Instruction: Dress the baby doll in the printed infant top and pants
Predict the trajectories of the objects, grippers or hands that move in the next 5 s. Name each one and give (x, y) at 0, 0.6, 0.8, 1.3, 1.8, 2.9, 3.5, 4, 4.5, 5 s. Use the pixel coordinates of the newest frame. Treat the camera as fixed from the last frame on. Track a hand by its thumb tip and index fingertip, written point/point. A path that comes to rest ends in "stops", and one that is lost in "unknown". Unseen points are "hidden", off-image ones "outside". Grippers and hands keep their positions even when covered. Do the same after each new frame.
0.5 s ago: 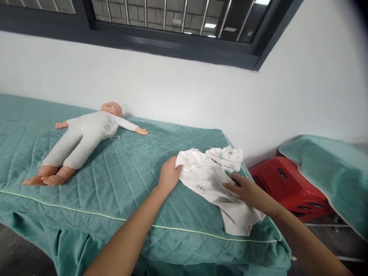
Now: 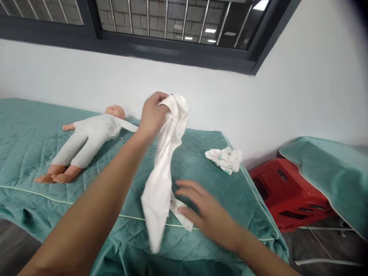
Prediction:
white printed infant top: (164, 165) (165, 184) (165, 184) (169, 179) (184, 162) (173, 180) (173, 175) (176, 164) (176, 159) (176, 159)
white printed infant pants: (225, 159) (223, 164) (240, 180) (246, 186) stops
left hand: (170, 107)/(172, 102) (172, 160)/(167, 165) (172, 161)/(164, 164) (185, 146)/(181, 150) (179, 129)/(177, 128) (167, 161)/(163, 157) (167, 156)/(162, 144) (170, 146)/(166, 137) (171, 143)/(166, 136) (171, 146)/(164, 140)
right hand: (181, 207)/(174, 195) (220, 164)/(222, 161) (234, 177)/(236, 172) (223, 167)/(226, 150) (218, 126)/(205, 126) (175, 165)/(179, 158) (182, 159)/(187, 150) (182, 151)/(189, 140) (181, 145)/(189, 140) (180, 148)/(188, 143)

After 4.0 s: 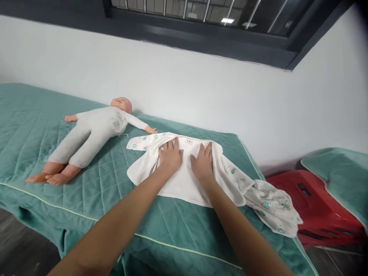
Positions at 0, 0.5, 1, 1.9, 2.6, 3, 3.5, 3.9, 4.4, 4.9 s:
baby doll with white cloth body: (99, 125) (99, 125) (99, 125) (99, 125) (99, 125) (99, 125) (99, 125) (99, 125) (104, 121) (155, 128)
white printed infant top: (186, 170) (186, 163) (186, 163) (184, 162) (185, 162) (185, 161) (189, 163) stops
left hand: (181, 149)/(176, 137) (182, 145)/(176, 136) (182, 149)/(173, 141) (182, 142)/(176, 133) (180, 149)/(173, 142) (177, 157)/(171, 149) (176, 178)/(172, 165) (90, 136)/(90, 123) (87, 115)/(98, 126) (144, 125)/(155, 133)
right hand: (194, 155)/(202, 144) (193, 148)/(201, 143) (191, 151)/(200, 146) (189, 146)/(197, 138) (186, 151)/(196, 145) (188, 164)/(196, 156) (192, 193)/(198, 177) (149, 166)/(155, 148) (113, 101)/(123, 103) unknown

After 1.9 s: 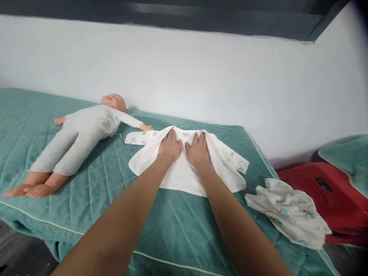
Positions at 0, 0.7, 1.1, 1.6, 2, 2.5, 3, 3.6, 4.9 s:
baby doll with white cloth body: (89, 126) (89, 126) (89, 126) (89, 126) (89, 126) (93, 121) (145, 126) (192, 151) (200, 159)
white printed infant top: (185, 161) (185, 162) (184, 161) (189, 163) (189, 163) (189, 163) (189, 163) (189, 163) (165, 165)
left hand: (180, 139)/(173, 130) (178, 148)/(171, 140) (175, 157)/(168, 147) (173, 181)/(169, 166) (70, 140)/(71, 125) (69, 116)/(86, 127) (129, 123)/(146, 132) (167, 146)/(169, 148) (153, 136)/(154, 140)
right hand: (188, 143)/(197, 134) (185, 149)/(196, 142) (187, 164)/(196, 154) (192, 198)/(199, 179) (139, 171)/(147, 150) (101, 98)/(114, 100) unknown

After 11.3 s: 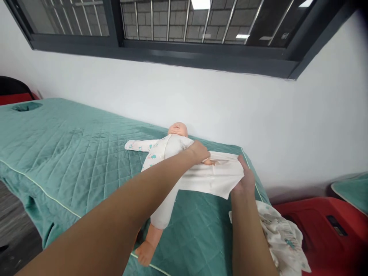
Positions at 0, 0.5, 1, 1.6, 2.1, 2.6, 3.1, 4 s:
white printed infant top: (198, 172) (194, 171) (182, 161) (172, 162) (170, 162) (172, 161) stops
right hand: (237, 154)/(227, 153) (207, 158)/(205, 148) (188, 171)/(189, 150) (190, 163)/(189, 161) (169, 177)/(168, 164) (177, 172)/(178, 178) (173, 175)/(174, 173) (223, 173)/(226, 174)

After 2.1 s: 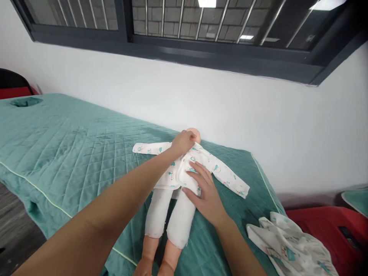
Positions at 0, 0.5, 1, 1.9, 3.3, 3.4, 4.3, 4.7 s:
left hand: (191, 141)/(194, 137) (196, 143)/(199, 146) (192, 141)/(197, 143) (170, 151)/(174, 149) (136, 147)/(138, 145) (136, 147)/(137, 146) (136, 145)/(137, 144) (133, 142)/(135, 141)
right hand: (184, 188)/(184, 174) (193, 182)/(195, 189) (189, 186)/(191, 183) (236, 181)/(238, 182) (248, 179)/(249, 178) unknown

